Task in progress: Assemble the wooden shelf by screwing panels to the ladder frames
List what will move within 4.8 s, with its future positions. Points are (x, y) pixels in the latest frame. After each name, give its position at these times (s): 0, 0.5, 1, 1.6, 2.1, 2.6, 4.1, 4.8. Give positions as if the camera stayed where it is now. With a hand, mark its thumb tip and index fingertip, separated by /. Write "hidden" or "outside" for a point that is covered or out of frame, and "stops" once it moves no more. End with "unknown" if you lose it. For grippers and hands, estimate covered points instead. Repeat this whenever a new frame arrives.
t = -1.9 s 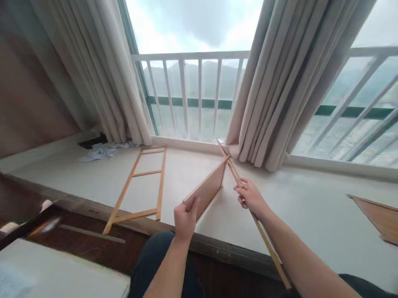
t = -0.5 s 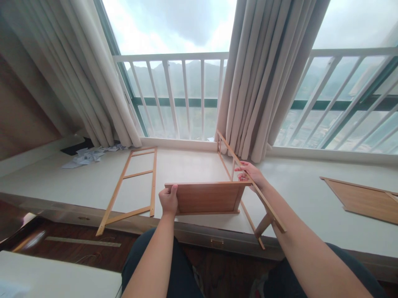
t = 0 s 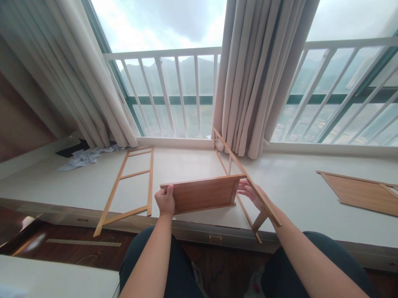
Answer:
wooden shelf panel: (203, 194) (202, 194) (202, 195) (203, 200) (207, 201) (211, 202) (213, 201) (207, 212)
wooden ladder frame: (241, 180) (243, 181) (242, 181) (238, 174) (230, 166) (228, 164) (229, 164) (229, 172)
left hand: (171, 184)/(165, 198) (170, 185)/(164, 201) (169, 186)/(165, 202) (167, 188)/(162, 205) (171, 193)/(168, 210) (175, 192)/(171, 209) (179, 194)/(180, 200) unknown
right hand: (244, 185)/(239, 183) (263, 205)/(251, 198) (248, 213)/(257, 224) (255, 196)/(252, 197) (255, 187)/(250, 197) (254, 189)/(241, 191) (244, 193)/(246, 193) (238, 206)/(242, 208)

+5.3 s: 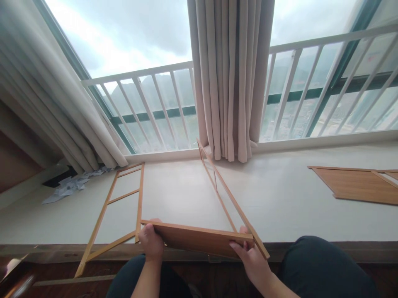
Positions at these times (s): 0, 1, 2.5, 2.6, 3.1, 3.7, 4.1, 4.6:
wooden shelf panel: (198, 239) (218, 266) (192, 207) (192, 208) (198, 215) (199, 217) stops
wooden ladder frame: (225, 197) hidden (245, 188) (248, 184) (245, 205) (245, 216) stops
left hand: (149, 220)/(160, 223) (172, 222)/(182, 232) (156, 182)/(167, 184) (156, 184)/(167, 183) (136, 226)/(143, 220) outside outside outside

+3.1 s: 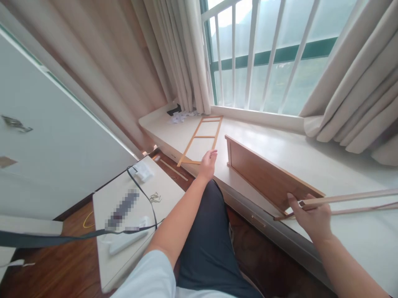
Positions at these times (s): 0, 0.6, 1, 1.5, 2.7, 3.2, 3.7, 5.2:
wooden ladder frame: (354, 204) (340, 212) (344, 214) (343, 214) (344, 215) (341, 214) (339, 213) (346, 212)
left hand: (215, 152)/(217, 152) (169, 190)/(170, 187) (163, 195)/(159, 194) (159, 192)/(161, 191) (172, 186)/(172, 187) (171, 189)/(173, 191) (165, 183)/(163, 188) (166, 196)/(164, 196)

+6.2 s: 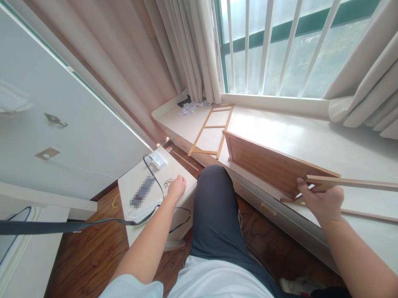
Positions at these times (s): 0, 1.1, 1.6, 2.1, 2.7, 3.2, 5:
wooden shelf panel: (271, 166) (269, 166) (268, 165) (264, 163) (244, 149) (255, 144) (284, 130)
wooden ladder frame: (359, 199) (361, 199) (363, 199) outside outside outside outside
small metal hex key: hidden hidden hidden (192, 171) (292, 130) (313, 125) (361, 166)
left hand: (184, 180)/(183, 181) (189, 192)/(185, 190) (186, 193)/(189, 193) (191, 176)/(192, 176) (285, 139)/(290, 136) (302, 133)/(310, 131) (350, 174)/(353, 185)
right hand: (297, 182)/(312, 198) (297, 182)/(309, 195) (297, 179)/(310, 195) (295, 178)/(307, 194) (295, 178)/(299, 185) (297, 177)/(294, 168) (294, 186)/(301, 185)

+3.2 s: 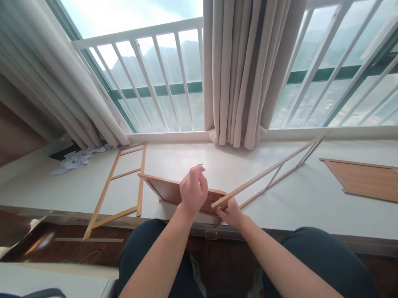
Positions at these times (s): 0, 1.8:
wooden shelf panel: (173, 191) (190, 170)
wooden ladder frame: (277, 172) (264, 165)
small metal hex key: (201, 166) (234, 184)
left hand: (198, 174)/(202, 170) (233, 193)/(238, 199)
right hand: (215, 205)/(210, 198) (217, 213)/(221, 208)

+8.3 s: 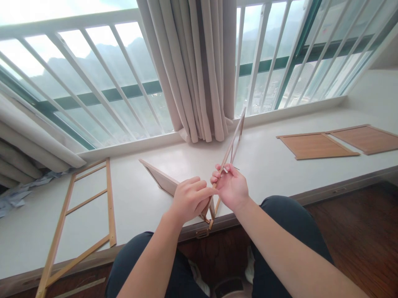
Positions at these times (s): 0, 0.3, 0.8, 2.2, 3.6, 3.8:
wooden shelf panel: (164, 180) (168, 179) (177, 167) stops
small metal hex key: (231, 169) (235, 166) (237, 158) hidden hidden hidden
left hand: (208, 191)/(217, 194) (206, 186)/(215, 186) (211, 179)/(217, 179) (216, 181)/(220, 184) (219, 181)/(220, 182) (220, 182)/(220, 183)
right hand: (228, 163)/(229, 171) (227, 164)/(229, 169) (230, 156)/(231, 162) (234, 170)/(233, 172) (208, 178)/(211, 178) (215, 169)/(219, 174)

